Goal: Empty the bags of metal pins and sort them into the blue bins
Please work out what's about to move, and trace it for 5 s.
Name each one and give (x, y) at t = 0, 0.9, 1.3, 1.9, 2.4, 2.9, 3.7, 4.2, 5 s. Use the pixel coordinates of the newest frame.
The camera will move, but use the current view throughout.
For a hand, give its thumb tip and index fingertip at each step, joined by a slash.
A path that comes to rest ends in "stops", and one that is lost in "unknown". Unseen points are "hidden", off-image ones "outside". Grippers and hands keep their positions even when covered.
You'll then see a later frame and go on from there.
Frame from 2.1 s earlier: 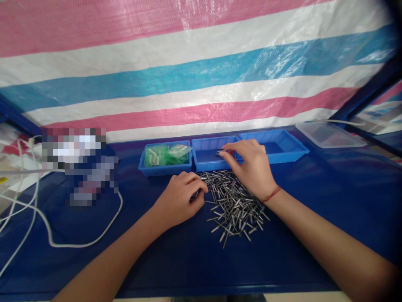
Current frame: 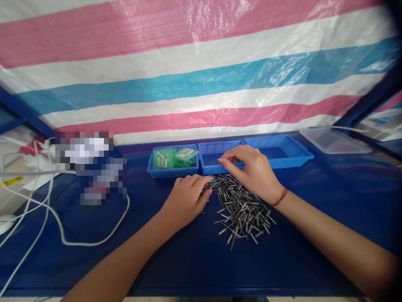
thin metal pin: hidden hidden hidden hidden hidden hidden (218, 187) (217, 186) (227, 152)
left hand: (212, 192)/(214, 183) (232, 222)/(236, 213) (206, 197)/(213, 196) (204, 199)/(207, 201) (249, 265)/(239, 259) (237, 235)/(242, 232) (220, 190)/(220, 189) (221, 192)/(220, 191) (218, 190)/(219, 187)
right hand: (221, 161)/(222, 163) (237, 178)/(239, 186) (228, 210)/(233, 218) (207, 207)/(208, 208) (206, 198)/(205, 201) (215, 190)/(213, 191) (221, 190)/(215, 187) (220, 188)/(217, 188) (232, 158)/(233, 160)

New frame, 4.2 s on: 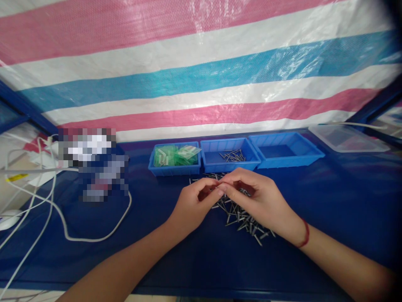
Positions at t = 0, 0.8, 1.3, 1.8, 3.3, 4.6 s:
thin metal pin: (219, 185) (231, 149) hidden hidden hidden hidden
thin metal pin: hidden hidden hidden (224, 208) (218, 184) (230, 155)
left hand: (223, 192)/(223, 190) (221, 189)/(222, 187) (221, 209)/(222, 208) (221, 204)/(218, 205) (216, 189)/(219, 186) (214, 192)/(217, 193)
right hand: (223, 188)/(220, 188) (236, 156)/(236, 159) (239, 166)/(238, 173) (231, 177)/(232, 185) (224, 186)/(220, 187) (235, 160)/(233, 156)

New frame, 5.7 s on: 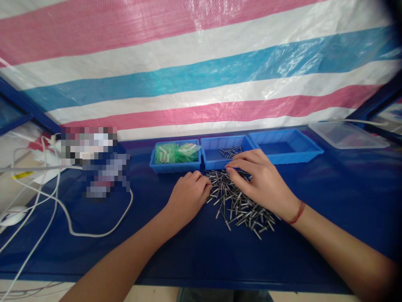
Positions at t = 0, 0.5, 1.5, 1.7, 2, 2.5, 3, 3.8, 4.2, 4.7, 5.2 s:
thin metal pin: hidden (215, 177) (218, 177) (218, 177) (217, 178) (224, 152) hidden hidden hidden hidden hidden
left hand: (212, 186)/(209, 188) (211, 178)/(213, 182) (219, 183)/(221, 185) (220, 184)/(221, 185) (220, 184)/(218, 186) (214, 180)/(213, 169) (244, 228)/(237, 220) (242, 219)/(234, 219) (225, 193)/(221, 194) (212, 181)/(210, 183) (216, 181)/(213, 183)
right hand: (230, 171)/(226, 171) (223, 180)/(224, 182) (224, 180)/(221, 182) (223, 181)/(220, 182) (224, 182)/(220, 184) (231, 159)/(227, 158) (234, 160)/(231, 157) (225, 173)/(220, 172) (229, 173)/(226, 176) (221, 184)/(217, 189) (220, 182)/(218, 191)

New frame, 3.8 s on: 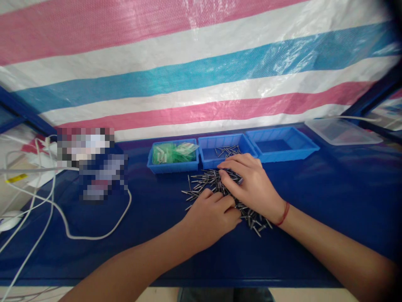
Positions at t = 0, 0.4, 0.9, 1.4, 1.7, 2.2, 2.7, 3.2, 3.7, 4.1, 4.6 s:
thin metal pin: hidden hidden (212, 181) (214, 178) (216, 177) (215, 176) (227, 151) hidden hidden hidden hidden
left hand: (240, 218)/(232, 218) (222, 193)/(219, 193) (210, 181)/(208, 182) (214, 180)/(211, 182) (214, 181)/(214, 181) (214, 183)/(217, 180) (218, 198)/(218, 201) (242, 219)/(242, 218) (226, 192)/(225, 193) (214, 180)/(216, 180) (216, 180)/(215, 179)
right hand: (223, 172)/(218, 171) (227, 172)/(223, 175) (218, 184)/(215, 188) (218, 182)/(216, 191) (218, 181)/(216, 186) (222, 176)/(226, 183) (232, 154)/(232, 155) (232, 161)/(228, 163) (229, 168)/(229, 179) (220, 180)/(219, 186) (218, 183)/(218, 190)

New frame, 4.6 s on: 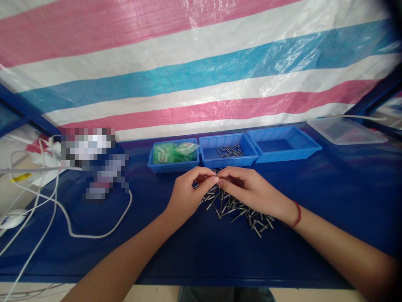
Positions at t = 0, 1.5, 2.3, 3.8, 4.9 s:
thin metal pin: (217, 176) (230, 153) hidden hidden hidden
thin metal pin: hidden hidden hidden (217, 177) (220, 150)
left hand: (216, 180)/(216, 178) (211, 188)/(219, 189) (216, 190)/(214, 188) (216, 181)/(216, 180) (207, 176)/(211, 166)
right hand: (218, 182)/(218, 190) (236, 156)/(233, 159) (232, 165)/(228, 168) (220, 184)/(217, 188) (223, 151)/(224, 149)

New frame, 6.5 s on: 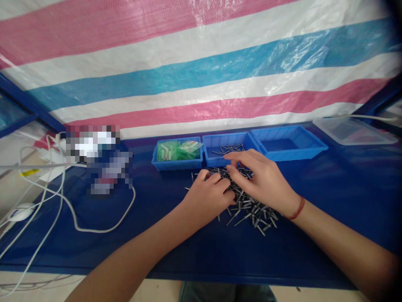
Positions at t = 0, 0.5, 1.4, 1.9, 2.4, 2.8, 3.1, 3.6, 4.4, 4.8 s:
thin metal pin: hidden hidden (220, 171) (222, 170) (220, 156) (220, 147) hidden hidden hidden hidden
left hand: (233, 200)/(226, 198) (228, 195)/(222, 193) (221, 176)/(219, 168) (219, 173)/(221, 171) (216, 175)/(216, 167) (214, 185)/(215, 188) (215, 189)/(216, 186) (218, 191)/(218, 188) (218, 180)/(218, 182) (217, 181)/(217, 184)
right hand: (232, 168)/(223, 162) (232, 169)/(224, 164) (222, 177)/(219, 181) (221, 175)/(221, 181) (229, 157)/(233, 162) (227, 147)/(228, 147) (238, 175)/(237, 182) (227, 180)/(233, 183) (223, 180)/(218, 182) (222, 181)/(215, 183)

